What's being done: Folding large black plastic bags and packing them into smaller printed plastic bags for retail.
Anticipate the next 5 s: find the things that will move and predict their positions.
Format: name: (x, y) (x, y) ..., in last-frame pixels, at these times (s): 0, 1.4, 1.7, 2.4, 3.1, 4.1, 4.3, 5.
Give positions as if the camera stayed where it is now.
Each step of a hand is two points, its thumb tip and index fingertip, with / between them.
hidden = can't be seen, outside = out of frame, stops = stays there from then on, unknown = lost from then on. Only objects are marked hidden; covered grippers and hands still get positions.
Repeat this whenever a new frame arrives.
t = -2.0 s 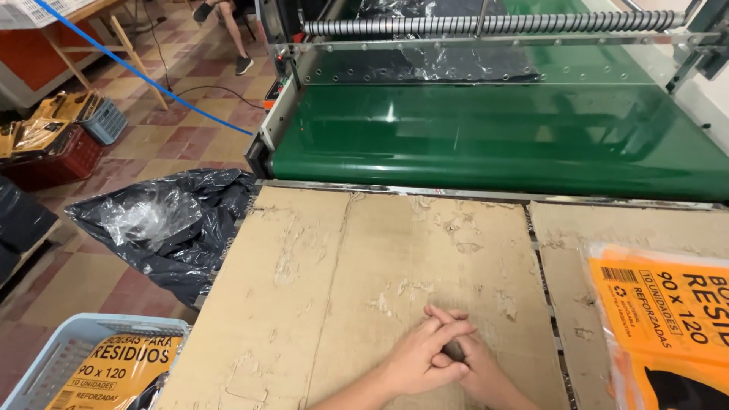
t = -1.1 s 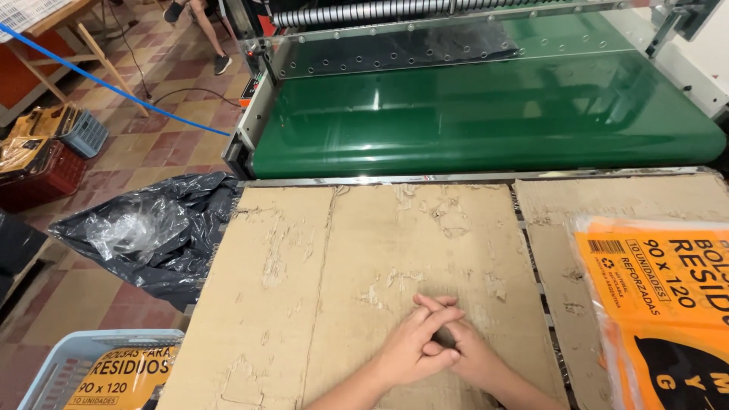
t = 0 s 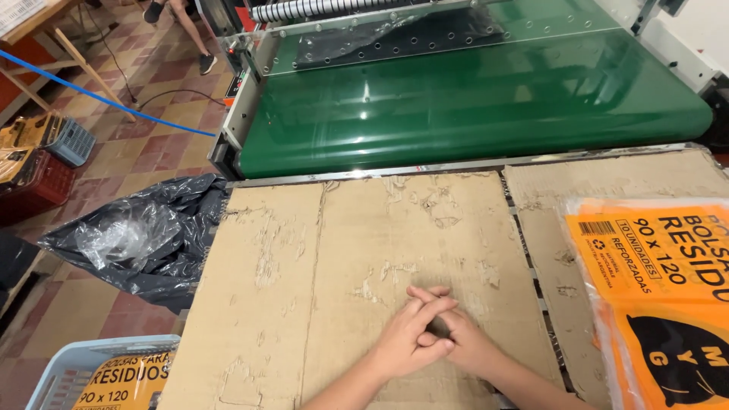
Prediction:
left hand: (449, 340)/(455, 304) (451, 341)/(454, 305) (450, 341)/(455, 305) (449, 341)/(454, 306) (458, 358)/(448, 295) (437, 322)/(412, 272) (435, 319)/(415, 275) (445, 330)/(418, 278)
right hand: (414, 335)/(411, 291) (413, 332)/(411, 291) (413, 334)/(410, 292) (413, 334)/(409, 291) (416, 348)/(418, 283) (422, 320)/(440, 274) (421, 322)/(437, 275) (420, 331)/(436, 275)

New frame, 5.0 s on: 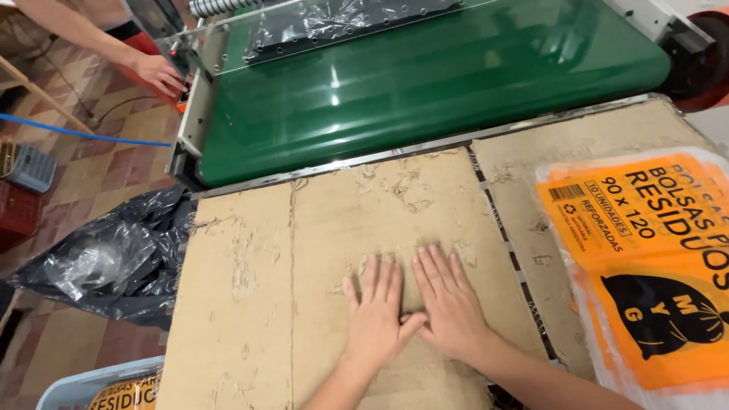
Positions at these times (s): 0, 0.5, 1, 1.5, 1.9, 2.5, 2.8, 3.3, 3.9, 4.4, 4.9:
stack of large black plastic bags: (351, 20) (351, 20) (351, 20) (351, 20) (351, 20) (351, 20) (351, 20) (351, 20) (351, 20) (356, 74) (379, 132)
left hand: (427, 315)/(395, 267) (429, 316)/(399, 265) (430, 319)/(409, 276) (431, 319)/(410, 277) (431, 318)/(410, 277) (431, 317)/(410, 277) (431, 317)/(410, 277) (431, 318)/(410, 277) (367, 166)/(374, 167) (343, 151)/(344, 157) (297, 209)/(297, 210)
right hand: (404, 318)/(412, 261) (405, 316)/(411, 265) (405, 316)/(411, 267) (406, 316)/(411, 268) (406, 315)/(411, 267) (406, 315)/(411, 267) (406, 315)/(412, 267) (406, 316)/(411, 267) (401, 316)/(412, 265) (454, 238)/(464, 219) (642, 212)/(570, 211)

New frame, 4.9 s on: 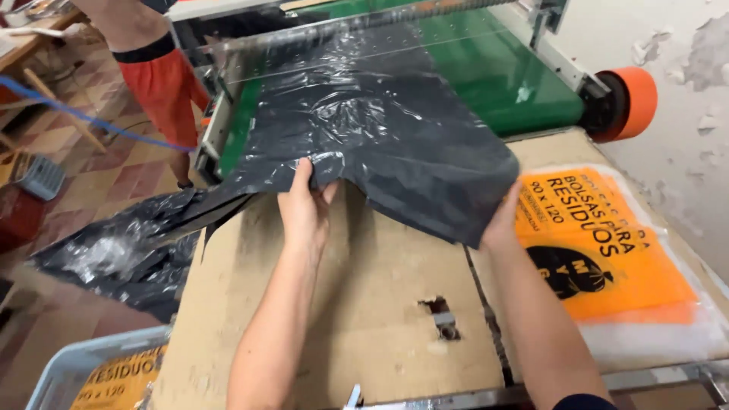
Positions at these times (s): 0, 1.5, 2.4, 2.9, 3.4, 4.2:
stack of large black plastic bags: (359, 120) (334, 374) outside outside outside outside
left hand: (306, 155)/(304, 164) (208, 375)/(206, 382) outside outside outside outside
right hand: (528, 181)/(495, 191) (522, 367)/(524, 346) outside/(557, 392) outside outside (464, 361)/(481, 333)

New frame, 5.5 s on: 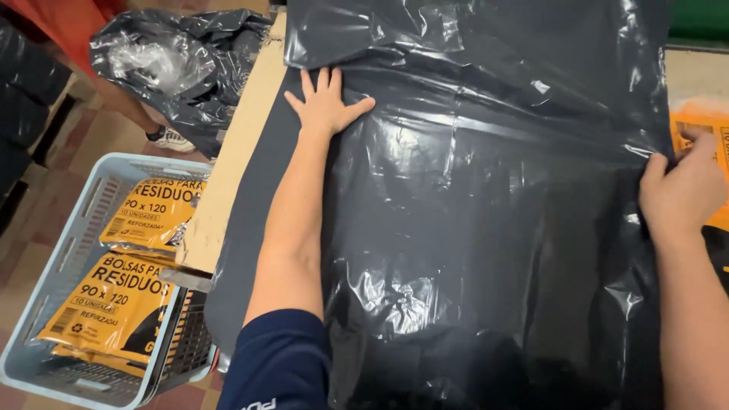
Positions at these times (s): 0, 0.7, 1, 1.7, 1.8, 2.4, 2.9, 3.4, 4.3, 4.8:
stack of large black plastic bags: (467, 171) (443, 217) (439, 239) (443, 263) (456, 243) (472, 141) (475, 79) (477, 91) (460, 213) (454, 232)
left hand: (373, 100)/(336, 68) (332, 264)/(321, 217) (209, 303)/(196, 308) (213, 358)/(224, 348) (229, 386)/(237, 369) (371, 84)/(343, 61) (410, 36)/(383, 13) (428, 21)/outside (277, 343)/(276, 332) unknown
right hand: (662, 158)/(685, 133) (546, 359)/(546, 308) outside outside outside (552, 77)/(579, 45) outside (538, 48)/(560, 4) outside outside

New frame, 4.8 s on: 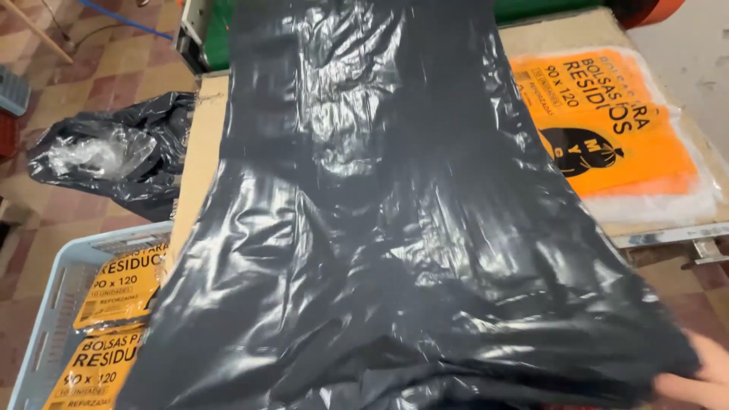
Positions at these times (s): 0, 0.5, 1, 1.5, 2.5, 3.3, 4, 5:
stack of large black plastic bags: (382, 199) (375, 158) (372, 78) (371, 134) (361, 138) (367, 120) (386, 129) (371, 131)

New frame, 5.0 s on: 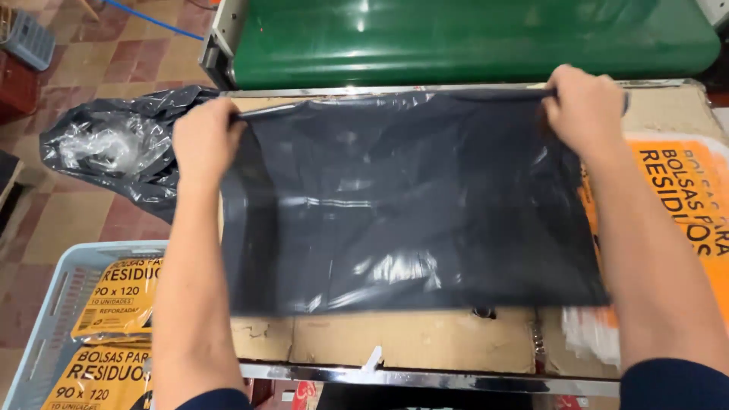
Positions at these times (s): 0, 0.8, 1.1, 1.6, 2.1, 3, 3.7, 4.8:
stack of large black plastic bags: (410, 205) (402, 225) (405, 228) (399, 225) (404, 250) (469, 249) (513, 315) (468, 270)
orange printed retail bag: (672, 222) (672, 222) (672, 222) (672, 222) (672, 222) (672, 222) (672, 222) (537, 206)
left hand: (241, 129)/(233, 121) (312, 253)/(278, 239) (405, 211)/(399, 183) (270, 254)/(244, 219) (327, 341)/(318, 341) (425, 209)/(405, 202) (588, 274)/(577, 252) (464, 194)/(484, 193)
right hand: (548, 102)/(554, 95) (500, 257)/(505, 241) (394, 208)/(401, 176) (483, 195)/(510, 167) (352, 336)/(350, 298) (494, 349)/(490, 319) (547, 347)/(548, 315) (535, 314)/(535, 298)

